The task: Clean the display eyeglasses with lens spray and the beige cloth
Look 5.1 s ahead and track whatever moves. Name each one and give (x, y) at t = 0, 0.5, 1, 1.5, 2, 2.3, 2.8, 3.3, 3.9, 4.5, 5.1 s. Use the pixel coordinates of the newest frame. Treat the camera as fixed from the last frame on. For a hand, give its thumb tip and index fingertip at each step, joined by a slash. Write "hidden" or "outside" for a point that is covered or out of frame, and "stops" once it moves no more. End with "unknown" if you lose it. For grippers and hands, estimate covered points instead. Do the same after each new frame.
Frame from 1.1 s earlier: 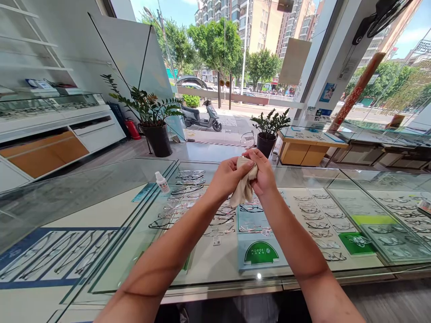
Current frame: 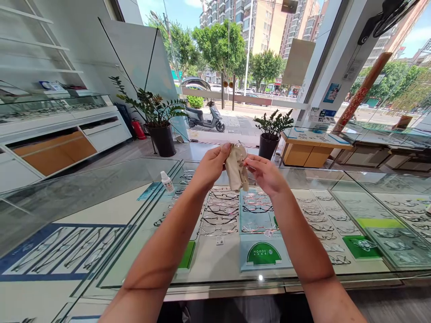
beige cleaning cloth: (236, 167) (236, 166) (239, 165) (234, 168) (241, 171) (233, 176) (239, 168) (241, 171) (239, 173) (239, 157) (241, 161)
thin rose-gold eyeglasses: (241, 158) (241, 160) (243, 160) (240, 163) (243, 163) (241, 165) (242, 165) (244, 162) (246, 165) (249, 156) (246, 158)
left hand: (234, 144)/(239, 156) (241, 148)/(241, 152) (247, 153)/(244, 149) (242, 150)/(239, 152) (245, 163)/(246, 151) (247, 156)/(241, 156) (240, 151)/(241, 155) (248, 160)/(248, 153) (239, 147)/(242, 156) (230, 138)/(243, 134) (248, 153)/(244, 146)
right hand: (245, 159)/(246, 163) (243, 160)/(243, 163) (244, 158)/(245, 162) (237, 165)/(238, 169) (244, 162)/(244, 165) (242, 167)/(241, 169) (242, 165)/(241, 167) (246, 163)/(244, 163) (247, 164)/(246, 168) (247, 158)/(250, 166) (240, 165)/(245, 170)

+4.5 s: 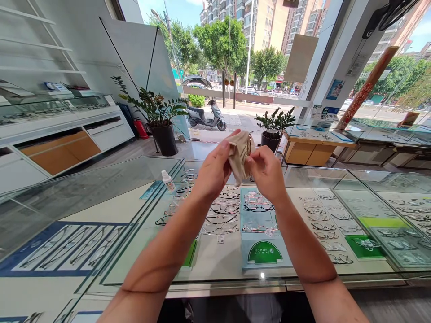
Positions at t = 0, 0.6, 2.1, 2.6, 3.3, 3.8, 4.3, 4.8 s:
beige cleaning cloth: (239, 155) (241, 160) (224, 164) (202, 155) (204, 159) (206, 158) (209, 158) (213, 160)
thin rose-gold eyeglasses: (249, 154) (246, 156) (257, 166) (242, 142) (247, 142) (249, 141) (250, 142) (251, 144)
left hand: (230, 136)/(243, 132) (248, 151)/(244, 144) (254, 170)/(244, 144) (234, 149)/(212, 128) (234, 152)/(217, 132) (233, 151)/(220, 135) (236, 149)/(225, 137) (238, 153)/(226, 137)
right hand: (247, 157)/(251, 164) (240, 163)/(245, 169) (260, 163)/(262, 175) (261, 161)/(275, 143) (267, 157)/(279, 144) (270, 155)/(280, 142) (270, 153)/(276, 141) (269, 155)/(272, 143)

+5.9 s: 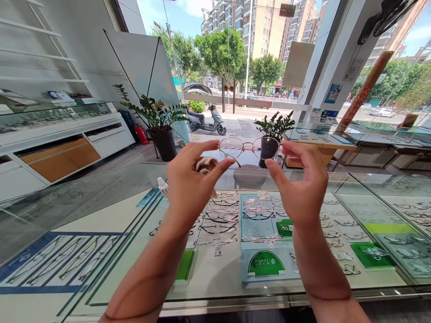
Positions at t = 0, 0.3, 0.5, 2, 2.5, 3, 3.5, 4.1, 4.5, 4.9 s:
left hand: (231, 158)/(220, 145) (230, 158)/(220, 143) (230, 158)/(219, 143) (229, 156)/(218, 140) (227, 153)/(216, 136) (234, 156)/(221, 137) (232, 153)/(216, 139) (232, 156)/(214, 136) (234, 155)/(212, 134) (236, 157)/(216, 137)
right hand: (271, 159)/(279, 146) (269, 160)/(278, 147) (269, 162)/(276, 148) (270, 162)/(274, 149) (267, 160)/(272, 147) (267, 163)/(275, 144) (273, 161)/(277, 141) (269, 154)/(267, 146) (277, 152)/(277, 149) (281, 152)/(283, 149)

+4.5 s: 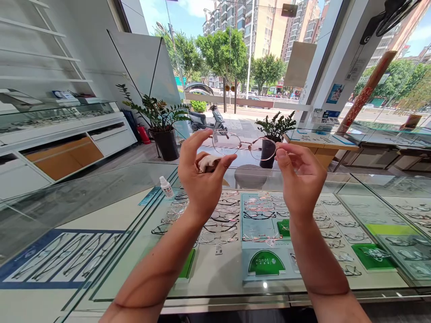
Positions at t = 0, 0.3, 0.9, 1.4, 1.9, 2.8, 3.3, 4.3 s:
beige cleaning cloth: (208, 164) (212, 165) (212, 168) (217, 174) (213, 172) (234, 210) (214, 202) (169, 237)
thin rose-gold eyeglasses: (244, 144) (244, 144) (246, 150) (246, 150) (248, 150) (266, 154) (278, 156) (262, 217)
left hand: (236, 154)/(213, 133) (238, 156)/(218, 136) (240, 158)/(218, 138) (241, 157)/(215, 142) (245, 161)/(216, 143) (249, 153)/(251, 168) (243, 161)/(238, 153) (228, 201)/(219, 193)
right hand: (278, 151)/(278, 148) (282, 151)/(284, 149) (282, 148)/(282, 149) (280, 148)/(279, 151) (277, 148)/(275, 151) (255, 168)/(256, 165) (270, 172)/(272, 172) (263, 230)/(263, 227)

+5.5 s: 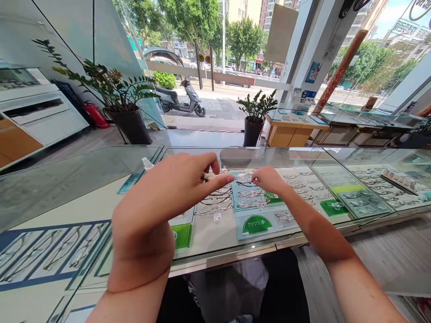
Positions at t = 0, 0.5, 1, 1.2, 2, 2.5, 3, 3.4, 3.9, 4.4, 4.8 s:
beige cleaning cloth: (204, 178) (209, 185) (211, 189) (211, 191) (203, 191) (203, 191) (208, 192) (213, 189) (214, 187) (185, 169) (175, 174)
dark-framed eyeglasses: (248, 182) (229, 159) (227, 163) (228, 165) (230, 168) (232, 166) (231, 165) (233, 162) (242, 158) stops
left hand: (235, 177)/(213, 180) (222, 158)/(219, 167) (228, 165)/(224, 171) (229, 167)/(226, 172) (180, 151)/(216, 152) (171, 149)/(218, 150) (188, 155)/(225, 153) (212, 159)/(234, 159) (210, 153)/(226, 161) (164, 151)/(169, 151) (133, 157)/(152, 156)
right hand: (255, 180)/(254, 184) (234, 159)/(231, 159) (232, 165)/(232, 164) (232, 166)/(231, 168) (235, 169)/(237, 171) (237, 166)/(239, 168) (237, 166)/(238, 168) (239, 165)/(240, 164) (247, 159)/(249, 158) (252, 154)/(254, 155) (251, 155)/(253, 155)

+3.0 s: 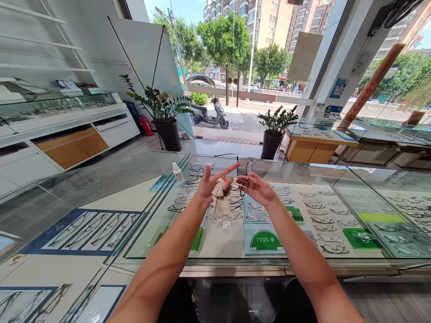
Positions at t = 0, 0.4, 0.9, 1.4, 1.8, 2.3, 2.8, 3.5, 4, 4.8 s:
beige cleaning cloth: (220, 198) (225, 197) (227, 195) (204, 176) (196, 179) (190, 177) (214, 185) (220, 198) (226, 192) hidden
dark-framed eyeglasses: (244, 176) (246, 173) (254, 170) (256, 173) (256, 173) (258, 172) (260, 171) (256, 169) (243, 176) (250, 171)
small white lens spray bottle: (178, 172) (178, 172) (178, 172) (178, 172) (175, 169) (167, 164) (210, 169) (221, 176) (227, 174) (237, 181)
left hand: (207, 164)/(240, 164) (227, 169)/(247, 170) (227, 163)/(240, 171) (190, 159)/(194, 159) (167, 161)/(180, 162) (173, 159)/(169, 161) (208, 153)/(211, 163) (221, 168)/(225, 175) (228, 165)/(228, 178) (243, 181)/(237, 182)
right hand: (249, 177)/(250, 179) (251, 176)/(252, 176) (259, 171)/(261, 170) (264, 167)/(266, 168) (264, 168)/(266, 168) (267, 167)/(269, 167) (268, 167)/(270, 167) (257, 173)/(258, 172) (244, 179)/(245, 181) (252, 172)/(251, 174)

